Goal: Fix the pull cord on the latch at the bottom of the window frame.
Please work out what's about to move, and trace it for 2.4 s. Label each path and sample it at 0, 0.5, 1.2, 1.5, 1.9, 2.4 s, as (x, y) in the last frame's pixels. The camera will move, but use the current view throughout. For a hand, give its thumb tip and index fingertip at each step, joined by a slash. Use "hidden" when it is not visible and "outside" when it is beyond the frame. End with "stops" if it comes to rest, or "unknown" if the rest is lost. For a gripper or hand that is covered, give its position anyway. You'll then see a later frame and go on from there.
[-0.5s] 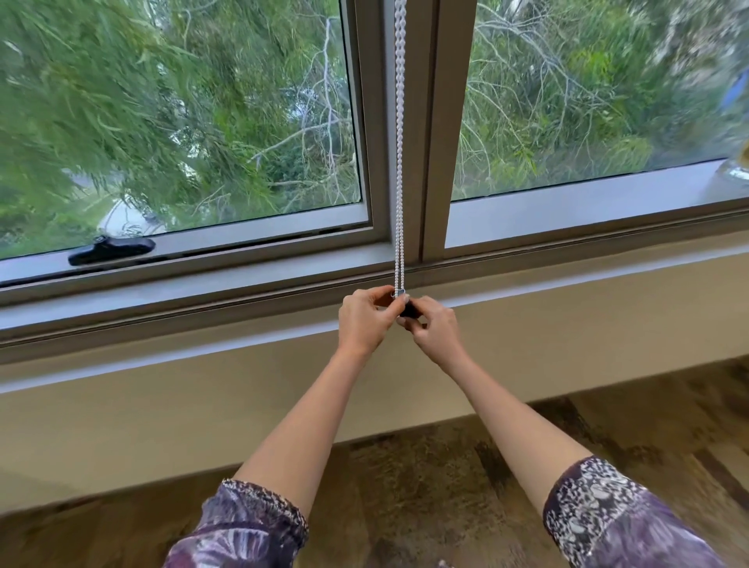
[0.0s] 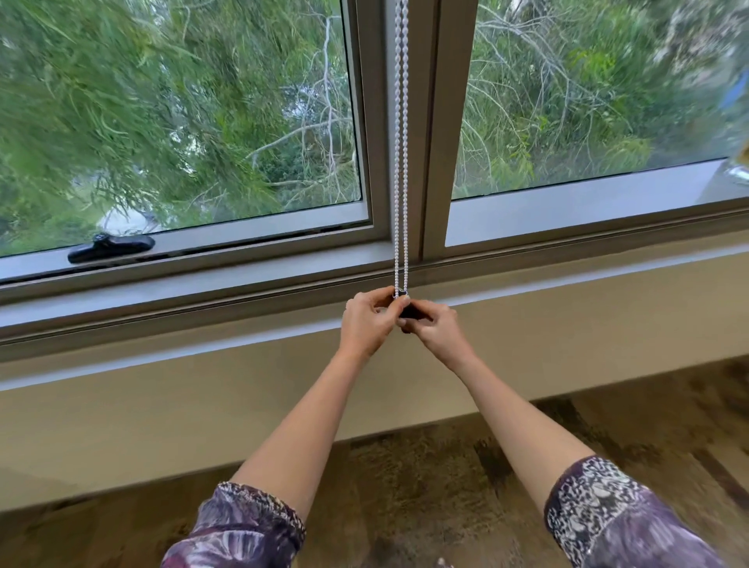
white beaded pull cord: (401, 152) (412, 145) (405, 137) (399, 135) (408, 130) (405, 94)
black cord latch: (410, 309) (409, 311) (395, 318) (396, 317) (400, 313) (397, 319)
left hand: (409, 301)/(408, 299) (411, 304)/(409, 300) (398, 309)/(385, 303) (400, 310)/(389, 302) (405, 311)/(394, 300) (396, 324)/(389, 311)
right hand: (402, 322)/(398, 310) (400, 326)/(397, 312) (399, 309)/(393, 297) (400, 309)/(395, 296) (405, 309)/(400, 296) (408, 319)/(410, 299)

